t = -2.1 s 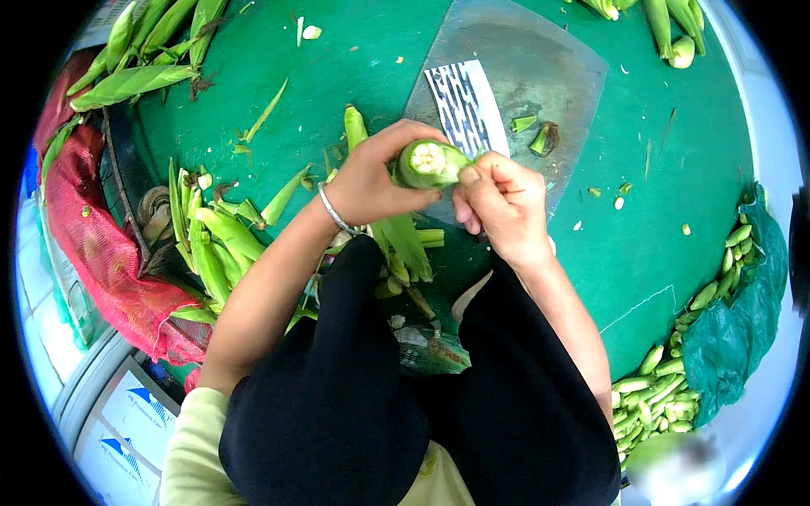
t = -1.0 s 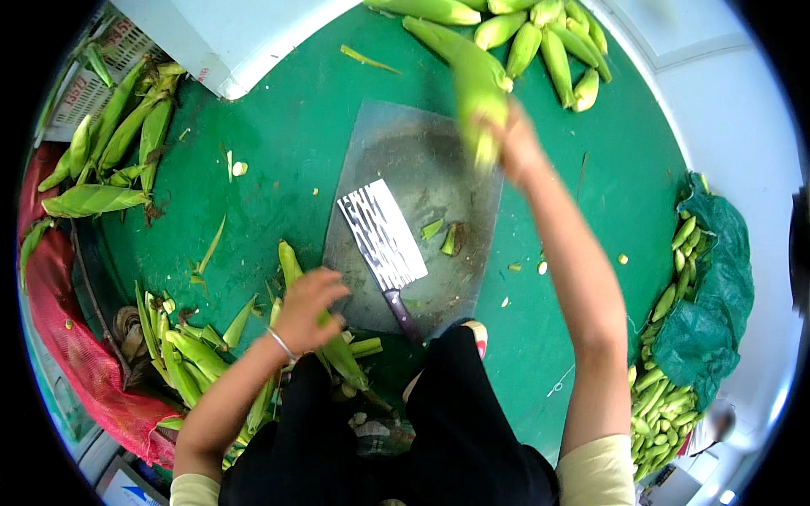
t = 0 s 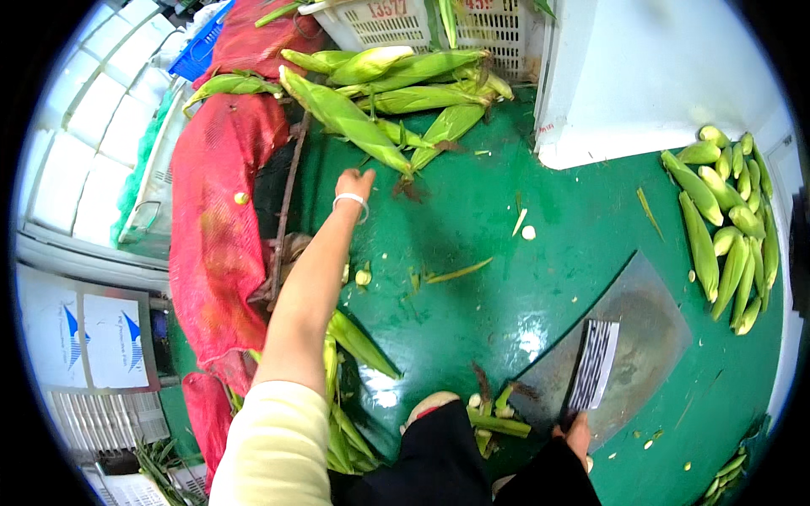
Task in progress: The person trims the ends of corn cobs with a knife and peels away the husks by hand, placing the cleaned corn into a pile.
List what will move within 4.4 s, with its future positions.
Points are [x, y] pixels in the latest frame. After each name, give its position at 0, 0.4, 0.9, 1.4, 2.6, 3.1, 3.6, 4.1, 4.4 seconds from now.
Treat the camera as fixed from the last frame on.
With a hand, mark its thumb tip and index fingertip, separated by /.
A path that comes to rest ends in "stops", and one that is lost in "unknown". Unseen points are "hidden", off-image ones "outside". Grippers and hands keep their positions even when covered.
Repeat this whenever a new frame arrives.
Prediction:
cleaver with patterned blade: [591, 369] [606, 375] [622, 351] hidden [626, 361] [659, 369] [590, 358] [575, 355] [503, 380]
green ear of corn: [344, 116] [356, 137] [543, 339] [564, 360] [547, 369] [537, 369] [523, 377] [462, 273] [441, 241]
corn stalk end with husk leaves: hidden hidden hidden hidden hidden hidden hidden [552, 354] [522, 374]
left hand: [375, 175]/[363, 180] [395, 165]/[391, 171] [459, 363]/[456, 327] [486, 361]/[494, 327] [466, 352]/[492, 329] [461, 363]/[474, 336] [440, 357]/[468, 336] [375, 307]/[421, 321] [349, 297]/[343, 265]
right hand: [555, 430]/[578, 419] [582, 446]/[590, 442] [588, 423]/[588, 430] [701, 475]/[676, 451] [597, 419]/[583, 429] [617, 425]/[605, 427] [577, 403]/[559, 420] [560, 407]/[551, 419] [533, 445]/[527, 450]

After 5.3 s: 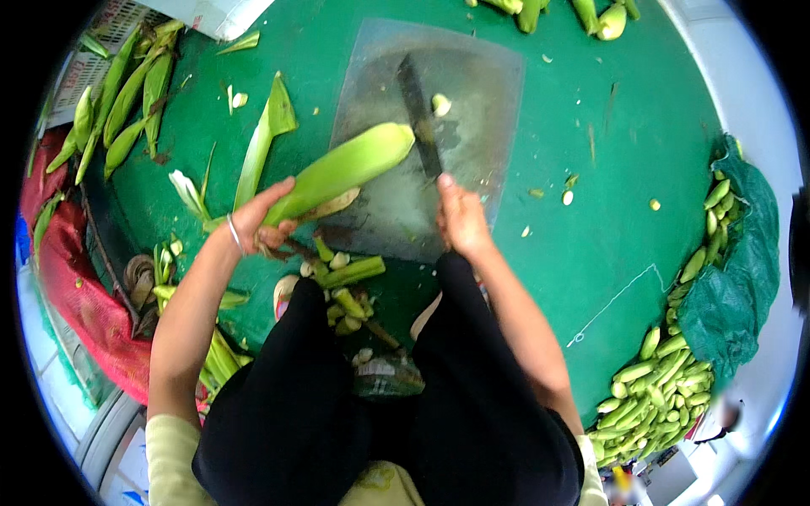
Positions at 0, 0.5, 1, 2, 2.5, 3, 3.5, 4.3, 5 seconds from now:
cleaver with patterned blade: [420, 120] [459, 143] [448, 120] [389, 253] [428, 107] [428, 107] [430, 118] hidden hidden
green ear of corn: [339, 171] [357, 133] [377, 157] [296, 214] [358, 140] outside outside outside hidden
corn stalk end with husk leaves: [323, 206] [323, 206] [323, 206] [323, 206] [323, 206] [210, 258] [218, 331] hidden hidden
left hand: [289, 182]/[307, 204] [365, 147]/[316, 111] [342, 209]/[363, 138] [262, 255]/[305, 208] [336, 174]/[329, 132] [300, 267]/[294, 240] [275, 384]/[263, 367] [332, 405]/[337, 409] [167, 196]/[166, 187]
right hand: [445, 167]/[446, 201] [480, 220]/[468, 249] [473, 195]/[468, 224] [452, 242]/[472, 246] [395, 209]/[425, 154] [505, 62]/[514, 63] [495, 152]/[505, 155] [434, 259]/[439, 256] [500, 357]/[503, 354]

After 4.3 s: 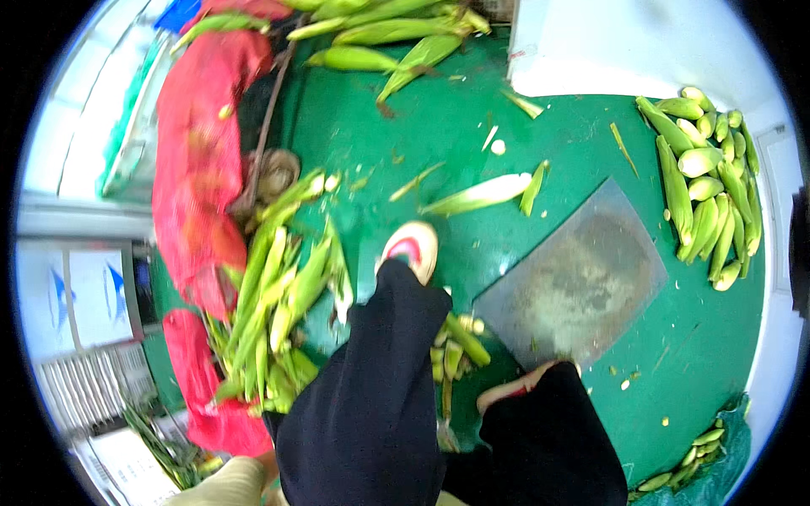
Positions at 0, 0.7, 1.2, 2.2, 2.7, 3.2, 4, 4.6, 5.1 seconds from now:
cleaver with patterned blade: hidden hidden hidden [621, 261] [616, 223] [698, 213] [602, 214] [642, 224] [632, 230]
green ear of corn: [352, 58] [352, 58] [352, 58] [356, 49] [526, 178] [520, 189] [491, 122] [520, 76] [548, 194]
corn stalk end with husk leaves: hidden hidden hidden hidden hidden hidden [578, 186] [518, 171] [518, 171]
left hand: [322, 408]/[319, 414] [367, 145]/[369, 138] [400, 131]/[410, 117] [322, 16]/[319, 16] [484, 144]/[480, 148] [471, 152]/[474, 155] [432, 69]/[446, 53] [526, 41]/[530, 37] [523, 209]/[561, 179]
right hand: [514, 370]/[518, 371] [489, 469]/[492, 468] outside [581, 327]/[587, 319] [590, 281]/[576, 302] [624, 261]/[603, 272] [584, 261]/[560, 282] [614, 279]/[589, 296] [600, 291]/[584, 308]

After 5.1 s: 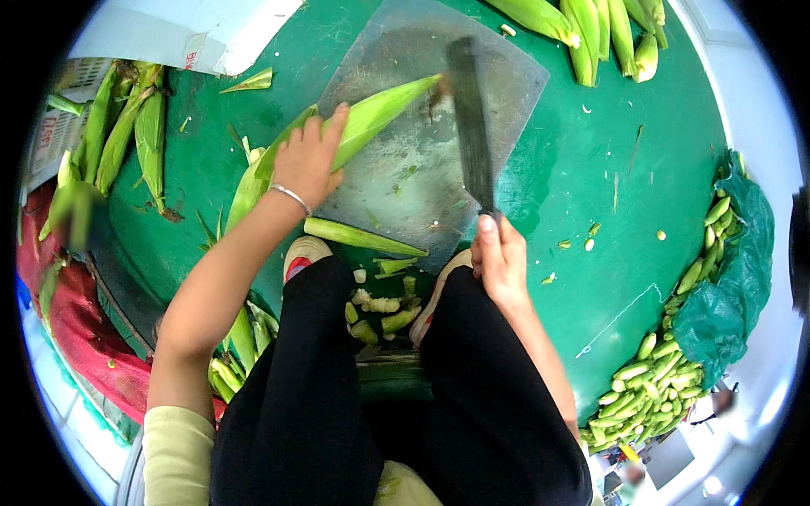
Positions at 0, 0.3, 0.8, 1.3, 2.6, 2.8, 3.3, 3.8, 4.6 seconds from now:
cleaver with patterned blade: [471, 124] [413, 116] [434, 105] [410, 123] [378, 175] [374, 182] [388, 180] [427, 139] [432, 80]
green ear of corn: [348, 130] [333, 141] [314, 160] [301, 156] outside outside stops
green ear of corn: [151, 142] [151, 142] [151, 142] [151, 142] [151, 142] [151, 142] [161, 138] [169, 211] [334, 134]
left hand: [332, 178]/[343, 109] [310, 181]/[334, 114] [316, 142]/[316, 135] [275, 161]/[279, 159] outside [290, 6]/outside [182, 175]/[172, 180] [152, 270]/[191, 278] [266, 157]/[254, 176]
right hand: [480, 216]/[477, 237] [438, 186]/[446, 209] [447, 173]/[444, 214] [438, 207]/[440, 228] [373, 252]/[397, 255] [413, 255]/[425, 263] [429, 256]/[444, 273] [457, 259]/[469, 272] [473, 166]/[465, 209]

